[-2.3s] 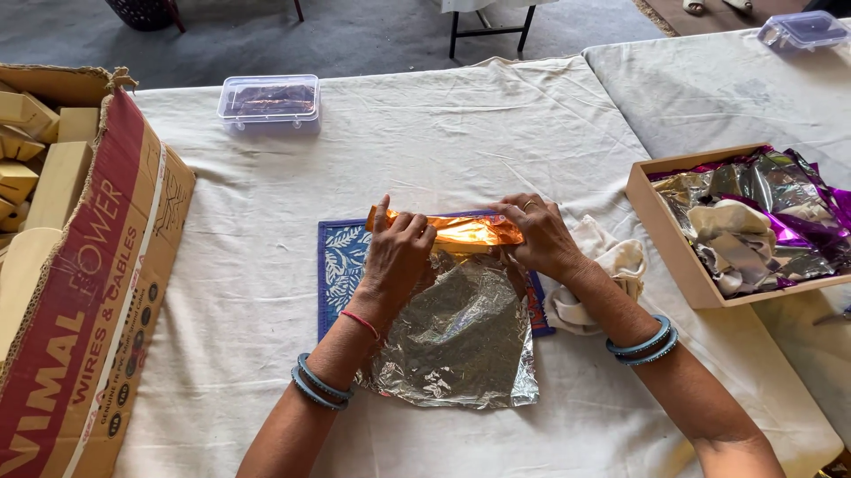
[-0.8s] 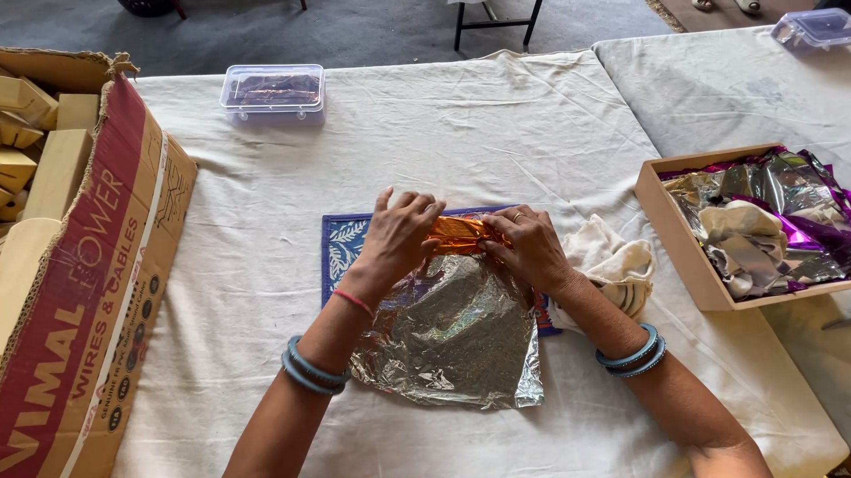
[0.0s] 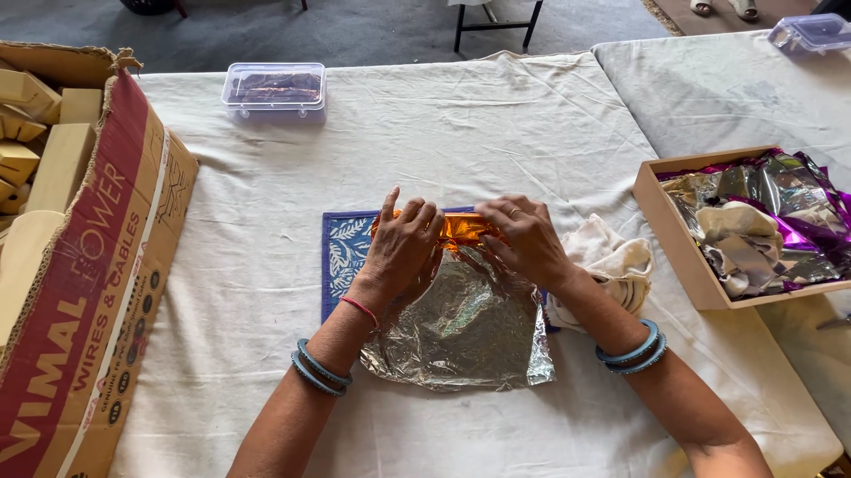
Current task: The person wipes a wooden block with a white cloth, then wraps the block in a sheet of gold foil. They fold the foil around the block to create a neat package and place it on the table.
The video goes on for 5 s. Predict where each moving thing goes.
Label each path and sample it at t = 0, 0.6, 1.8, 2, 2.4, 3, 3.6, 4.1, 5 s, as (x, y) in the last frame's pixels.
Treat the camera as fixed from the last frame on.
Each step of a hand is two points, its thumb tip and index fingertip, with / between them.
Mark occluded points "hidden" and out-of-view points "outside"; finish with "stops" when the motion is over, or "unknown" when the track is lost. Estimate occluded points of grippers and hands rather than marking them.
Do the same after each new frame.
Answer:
orange-gold foil wrap with silver inside: (456, 292) (459, 293) (462, 299) (464, 300) (460, 276) (463, 281) (464, 285) (460, 264) (460, 264)
left hand: (432, 238)/(438, 213) (437, 240)/(437, 210) (434, 268)/(437, 250) (437, 265)/(432, 236) (432, 248)/(431, 205) (435, 241)/(439, 227) (434, 266)/(432, 241) (435, 252)/(440, 221) (432, 260)/(438, 242)
right hand: (481, 240)/(481, 207) (484, 243)/(478, 217) (486, 266)/(484, 248) (485, 259)/(482, 230) (481, 240)/(474, 210) (491, 250)/(482, 226) (491, 263)/(483, 239) (484, 243)/(479, 218) (488, 265)/(483, 247)

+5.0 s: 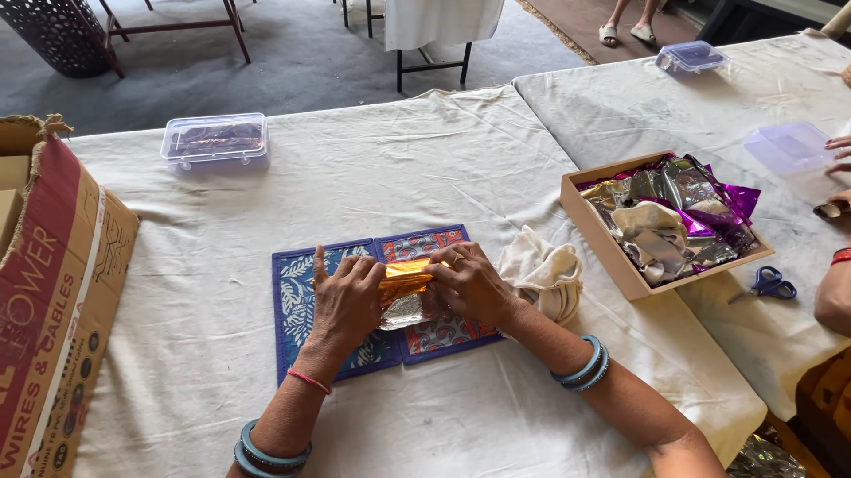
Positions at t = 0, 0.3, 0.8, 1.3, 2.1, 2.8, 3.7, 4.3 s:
orange-gold foil wrap with silver inside: (407, 288) (408, 290) (404, 290) (404, 289) (400, 295) (401, 202) (422, 200) (425, 198)
white wiping cloth: (543, 272) (543, 272) (543, 272) (543, 272) (543, 272) (543, 272) (543, 272) (558, 296)
left hand: (379, 288)/(383, 270) (381, 295)/(378, 280) (383, 300)/(382, 255) (384, 296)/(384, 287) (388, 318)/(381, 283) (367, 285)/(347, 247) (367, 286)/(354, 261) (372, 288)/(361, 261)
right hand: (433, 285)/(425, 268) (428, 285)/(423, 268) (430, 285)/(421, 255) (429, 304)/(424, 280) (432, 304)/(424, 275) (440, 209)/(438, 189) (479, 228)/(483, 196) (554, 285)/(550, 257)

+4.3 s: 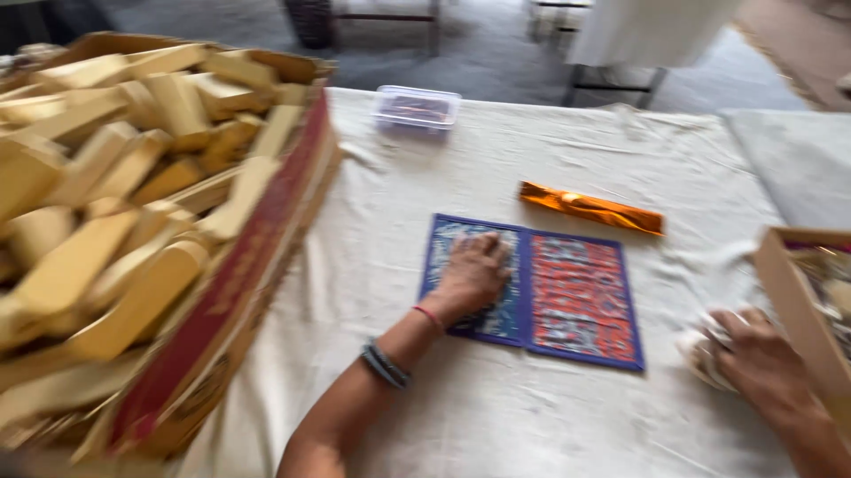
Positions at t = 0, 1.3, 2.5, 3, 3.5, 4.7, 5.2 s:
white wiping cloth: (710, 353) (633, 300) (566, 281) (558, 255) (614, 259) (571, 289) (591, 266)
pale wooden block: hidden (136, 166) (563, 243) (558, 232) (588, 263) (532, 237) (551, 249)
left hand: (509, 274)/(507, 247) (175, 193)/(133, 159) (528, 217)/(562, 213) (534, 215)/(565, 211) (575, 236)/(603, 252) (541, 219)/(541, 220) (570, 241)/(585, 243)
right hand: (701, 344)/(707, 313) (606, 302)/(620, 269) (549, 300)/(554, 261) (551, 277)/(559, 249) (609, 259)/(617, 238) (555, 298)/(555, 272) (572, 283)/(576, 251)

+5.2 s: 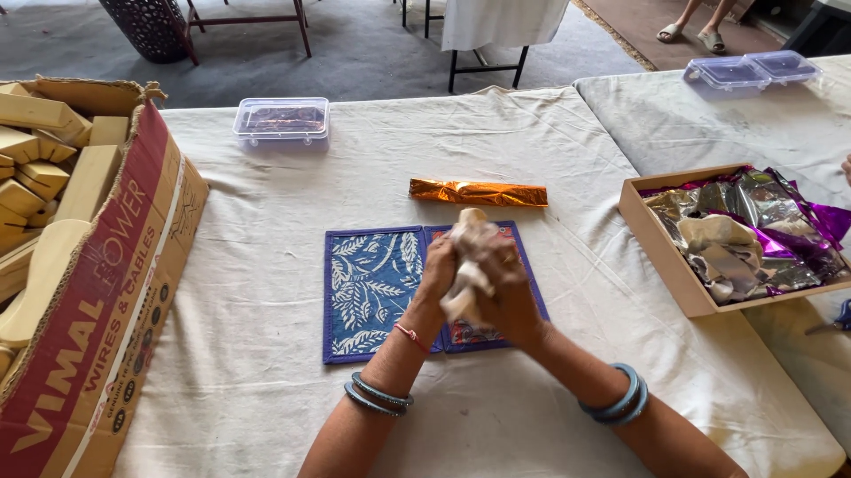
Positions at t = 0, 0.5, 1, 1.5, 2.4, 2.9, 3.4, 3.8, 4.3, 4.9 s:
white wiping cloth: (469, 266) (486, 254) (489, 255) (448, 296) (469, 285) (471, 296) (463, 277) (487, 254) (447, 296) (465, 269)
pale wooden block: (447, 245) (469, 255) (449, 239) (442, 229) (457, 239) (454, 239) (463, 229) (467, 276) (435, 235) (455, 236)
left hand: (463, 233)/(478, 232) (466, 222)/(490, 235) (432, 213)/(452, 219) (429, 218)/(451, 227) (446, 228)/(469, 229) (450, 226)/(456, 211) (443, 227)/(473, 236) (464, 230)/(487, 246) (416, 216)/(446, 222) (443, 220)/(473, 229)
right hand: (470, 277)/(466, 244) (487, 254)/(486, 218) (492, 254)/(489, 231) (450, 303)/(441, 268) (465, 270)/(476, 244) (467, 282)/(470, 258) (460, 287)/(453, 246) (484, 251)/(488, 212) (447, 314)/(436, 275) (469, 280)/(467, 241)

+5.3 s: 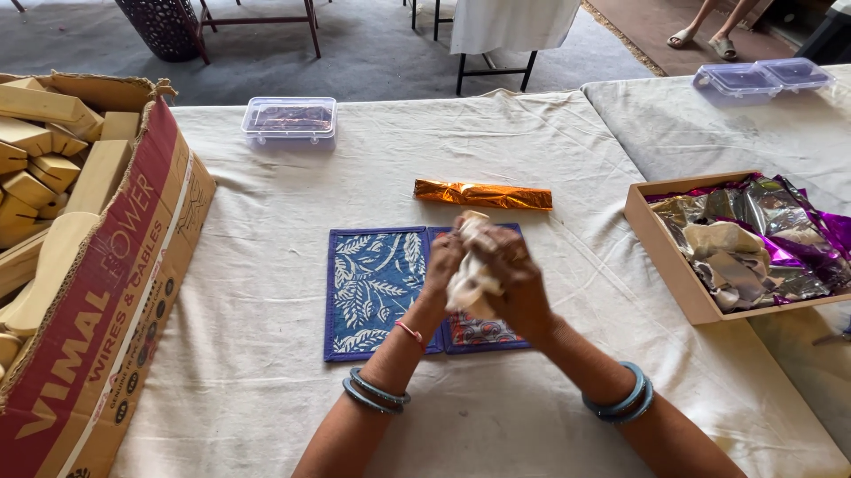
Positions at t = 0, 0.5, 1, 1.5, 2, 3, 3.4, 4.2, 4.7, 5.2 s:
white wiping cloth: (472, 270) (502, 261) (471, 269) (503, 244) (457, 290) (456, 289) (485, 269) (498, 259) (467, 301) (515, 255)
pale wooden block: (468, 228) (469, 290) (460, 232) (464, 245) (444, 224) (454, 238) (459, 229) (482, 299) (450, 247) (485, 296)
left hand: (449, 221)/(477, 238) (460, 226)/(499, 250) (455, 219)/(481, 222) (443, 213)/(472, 225) (428, 212)/(456, 226) (433, 222)/(452, 227) (459, 218)/(469, 219) (479, 234)/(501, 237) (432, 221)/(447, 225) (487, 237)/(507, 232)
right hand: (475, 273)/(473, 236) (485, 251)/(490, 233) (468, 281)/(472, 236) (492, 249)/(499, 211) (459, 296)/(457, 248) (459, 269)/(471, 236) (478, 271)/(485, 228) (493, 254)/(491, 217) (458, 300)/(455, 264) (506, 237)/(509, 220)

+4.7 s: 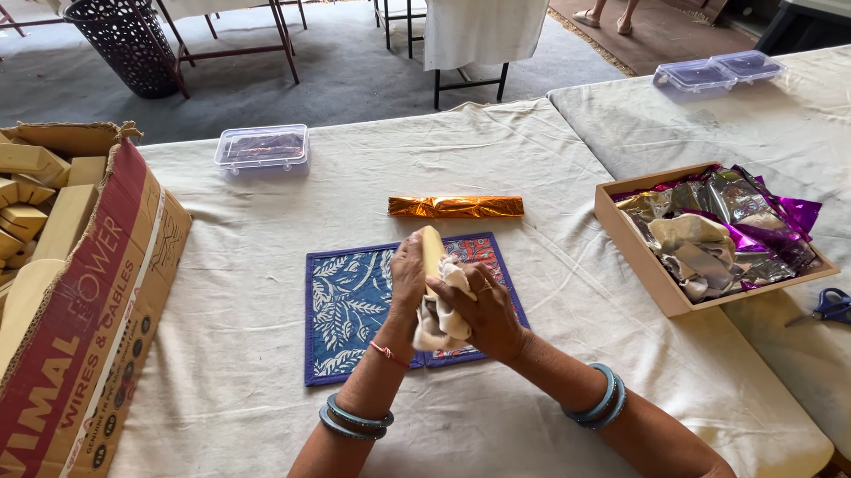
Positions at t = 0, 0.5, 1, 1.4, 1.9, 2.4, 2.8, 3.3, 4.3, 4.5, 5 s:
white wiping cloth: (444, 309) (487, 261) (451, 296) (491, 259) (499, 262) (444, 308) (512, 260) (446, 294) (487, 281) (468, 290) (492, 255)
pale wooden block: (431, 258) (465, 303) (447, 256) (478, 284) (472, 264) (418, 232) (485, 276) (441, 234) (463, 244) (446, 237) (471, 273)
left hand: (410, 234)/(426, 237) (462, 245)/(482, 239) (432, 233)/(443, 222) (473, 258)/(476, 237) (481, 253)/(482, 238) (422, 231)/(415, 214) (484, 255)/(498, 254) (419, 233)/(447, 242) (456, 238)/(475, 242) (433, 231)/(454, 230) (459, 236)/(484, 232)
right hand: (436, 309)/(429, 274) (477, 244)/(478, 227) (452, 277)/(452, 241) (490, 248)/(484, 235) (477, 260)/(493, 227) (442, 308)/(437, 258) (499, 242)/(510, 215) (440, 297)/(439, 256) (459, 284)/(464, 250) (451, 293)/(456, 256) (481, 259)/(484, 230)

